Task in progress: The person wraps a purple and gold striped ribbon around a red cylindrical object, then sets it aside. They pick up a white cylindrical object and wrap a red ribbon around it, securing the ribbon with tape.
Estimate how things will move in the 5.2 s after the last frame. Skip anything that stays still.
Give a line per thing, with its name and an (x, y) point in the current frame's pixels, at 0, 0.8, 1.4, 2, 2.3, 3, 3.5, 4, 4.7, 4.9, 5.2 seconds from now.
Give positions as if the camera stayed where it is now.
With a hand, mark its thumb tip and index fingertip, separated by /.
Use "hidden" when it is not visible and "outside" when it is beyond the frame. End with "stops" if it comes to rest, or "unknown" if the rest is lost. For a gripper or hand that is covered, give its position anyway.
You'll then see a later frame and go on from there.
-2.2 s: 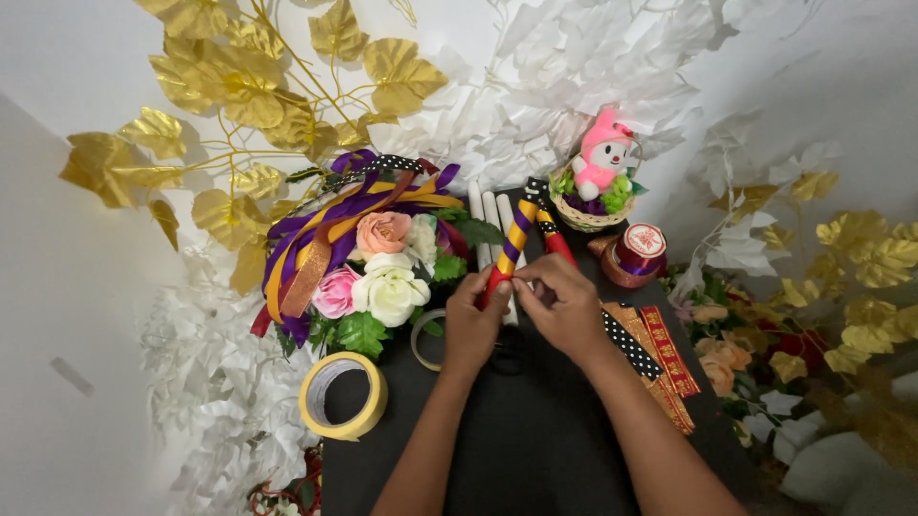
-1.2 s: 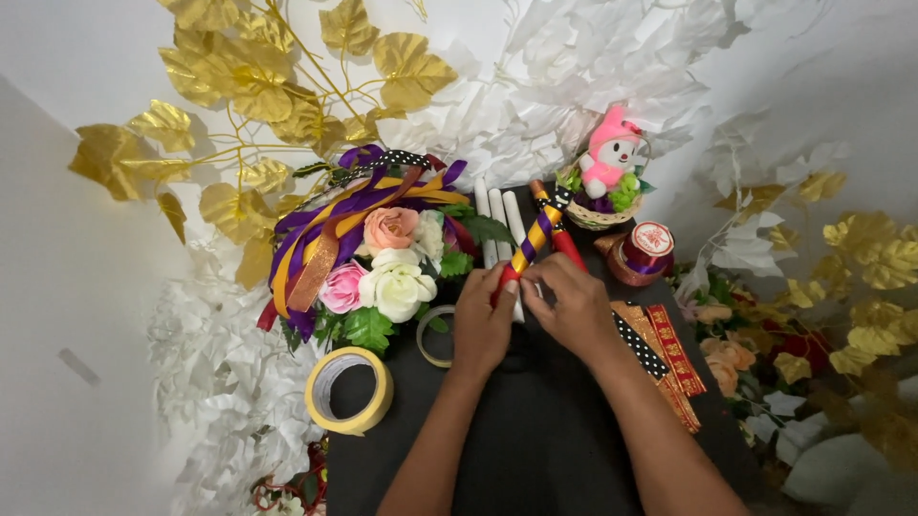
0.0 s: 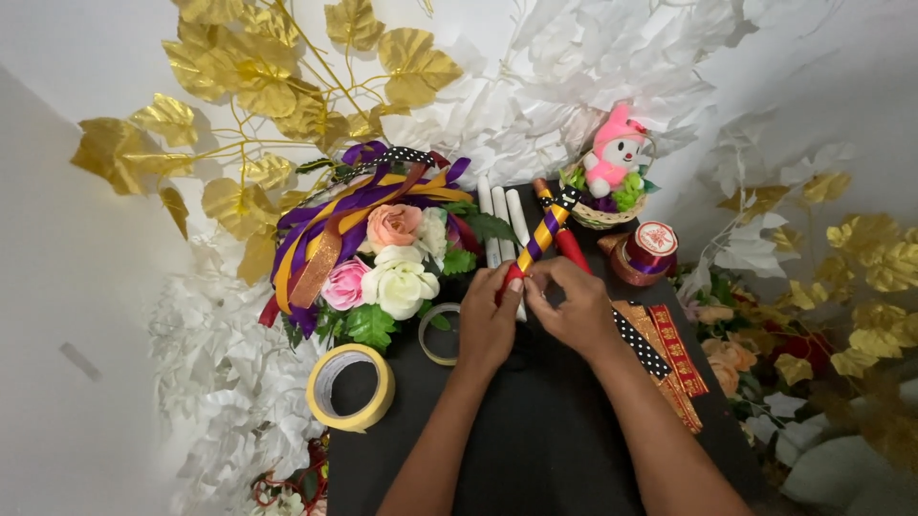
red stick wrapped in purple and gold ribbon: (536, 247) (541, 250) (531, 247) (508, 246) (508, 245) (531, 246) stops
left hand: (517, 280)/(516, 261) (519, 285)/(521, 263) (514, 277)/(514, 261) (496, 268)/(498, 256) (496, 269)/(493, 257) (521, 278)/(516, 257) (526, 280)/(516, 258) stops
right hand: (525, 281)/(526, 278) (534, 284)/(532, 281) (535, 281)/(535, 281) (533, 275)/(529, 268) (537, 280)/(534, 268) (536, 273)/(542, 255) (533, 268)/(528, 257) (531, 272)/(524, 265) (527, 277)/(526, 271) stops

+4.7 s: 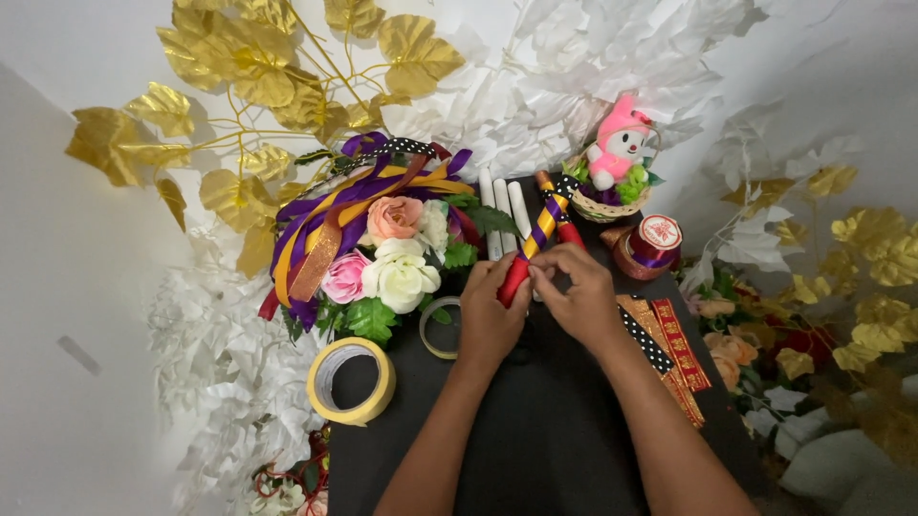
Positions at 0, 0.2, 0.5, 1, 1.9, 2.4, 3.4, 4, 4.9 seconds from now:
red stick wrapped in purple and gold ribbon: (535, 242) (534, 243) (537, 243) (536, 241) (531, 241) (533, 239) (545, 245) (546, 254) (556, 258)
left hand: (524, 279)/(514, 251) (525, 279)/(515, 251) (528, 280)/(518, 251) (528, 281)/(518, 251) (528, 278)/(513, 250) (530, 277)/(516, 252) (536, 283)/(525, 261) (539, 284)/(529, 262) (543, 292)/(533, 271)
right hand: (529, 270)/(528, 264) (530, 268)/(530, 265) (533, 268)/(534, 265) (531, 269)/(529, 264) (534, 261)/(532, 256) (536, 263)/(547, 251) (536, 269)/(528, 271) (533, 272)/(535, 274) (525, 272)/(537, 270)

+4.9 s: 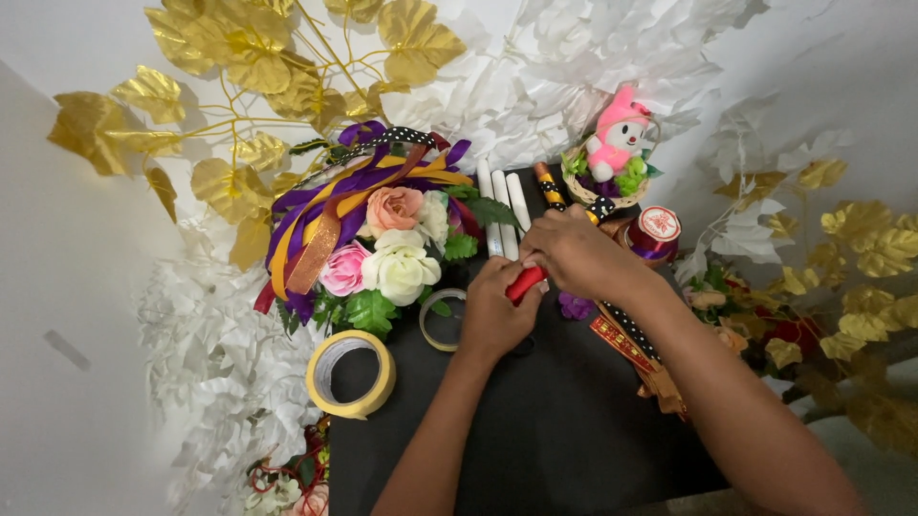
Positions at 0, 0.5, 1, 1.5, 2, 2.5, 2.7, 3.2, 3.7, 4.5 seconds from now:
red stick wrapped in purple and gold ribbon: (556, 251) (551, 250) (532, 242) (508, 230) (509, 229) (531, 233) (519, 234) stops
left hand: (543, 285)/(533, 264) (537, 281)/(530, 260) (526, 271)/(512, 246) (513, 259)/(495, 237) (518, 264)/(494, 240) (525, 280)/(517, 245) (520, 263)/(514, 248) (520, 264)/(516, 259) (517, 264)/(516, 262) (516, 267)/(529, 252)
right hand: (525, 265)/(538, 263) (513, 254)/(528, 252) (531, 235)/(525, 231) (510, 274)/(508, 242) (513, 268)/(516, 242) (534, 259)/(535, 237) (533, 265)/(531, 245) stops

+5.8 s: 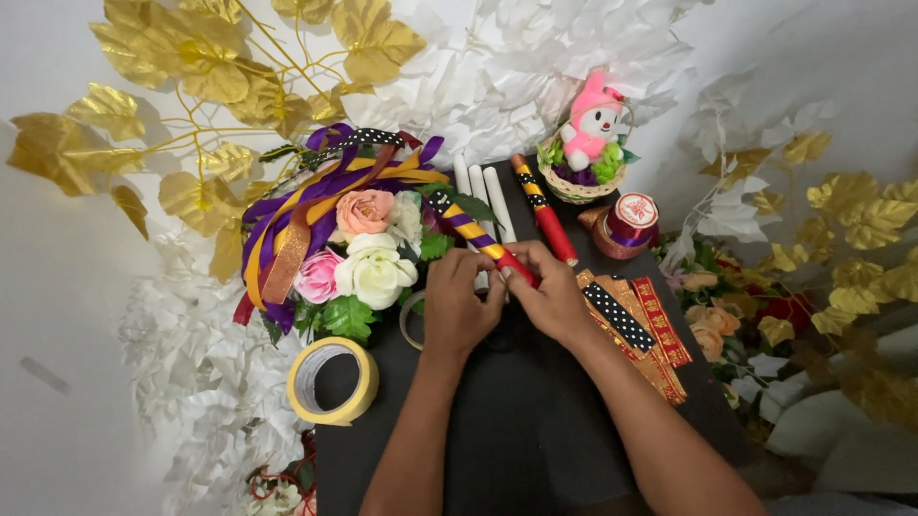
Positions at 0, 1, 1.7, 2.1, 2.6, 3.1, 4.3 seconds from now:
right hand: (506, 270)/(504, 246) (520, 253)/(506, 244) (519, 256)/(509, 246) (515, 258)/(507, 246) (517, 259)/(506, 246) (522, 257)/(517, 242) (512, 270)/(507, 247)

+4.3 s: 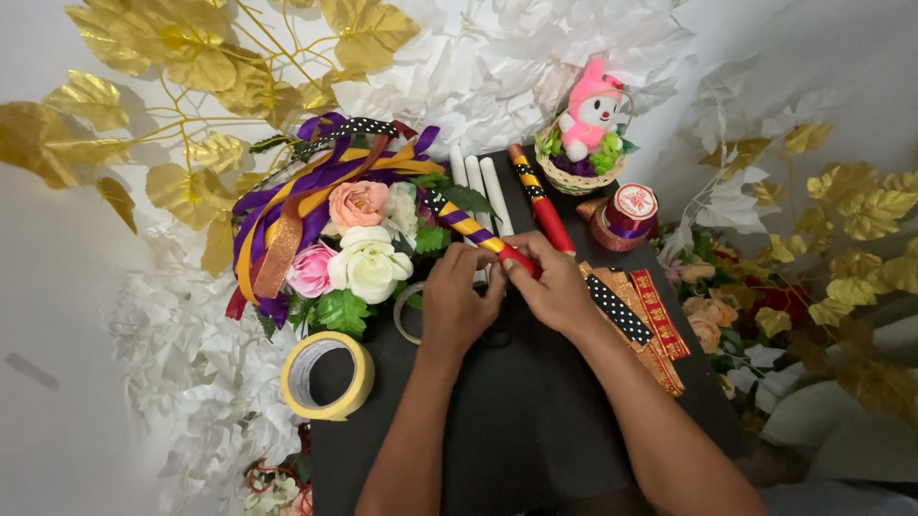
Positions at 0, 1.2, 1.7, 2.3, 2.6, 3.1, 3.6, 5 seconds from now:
red stick wrapped in purple and gold ribbon: (483, 236) (491, 236) (500, 231) (488, 235) (484, 237) (476, 242) (497, 239) (502, 236)
right hand: (509, 264)/(504, 240) (507, 257)/(501, 239) (517, 248)/(509, 236) (510, 258)/(502, 243) (510, 260)/(501, 244) (505, 265)/(496, 249) (518, 253)/(507, 241) (520, 247)/(508, 238)

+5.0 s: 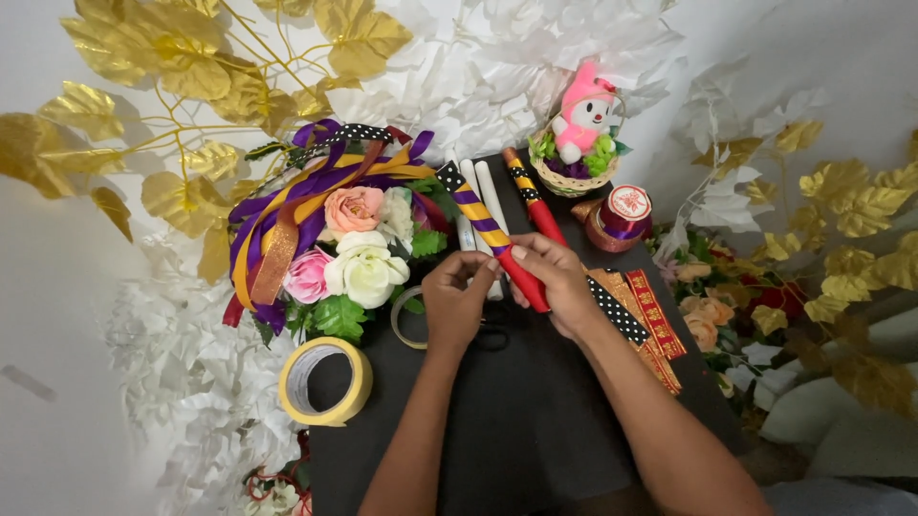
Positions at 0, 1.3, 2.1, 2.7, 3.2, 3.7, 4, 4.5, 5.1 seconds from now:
right hand: (514, 250)/(503, 241) (515, 248)/(503, 251) (509, 264)/(507, 264) (518, 243)/(503, 241) (519, 246)/(507, 247) (515, 248)/(505, 248) (521, 244)/(508, 250) (518, 244)/(504, 242) (513, 251)/(497, 242)

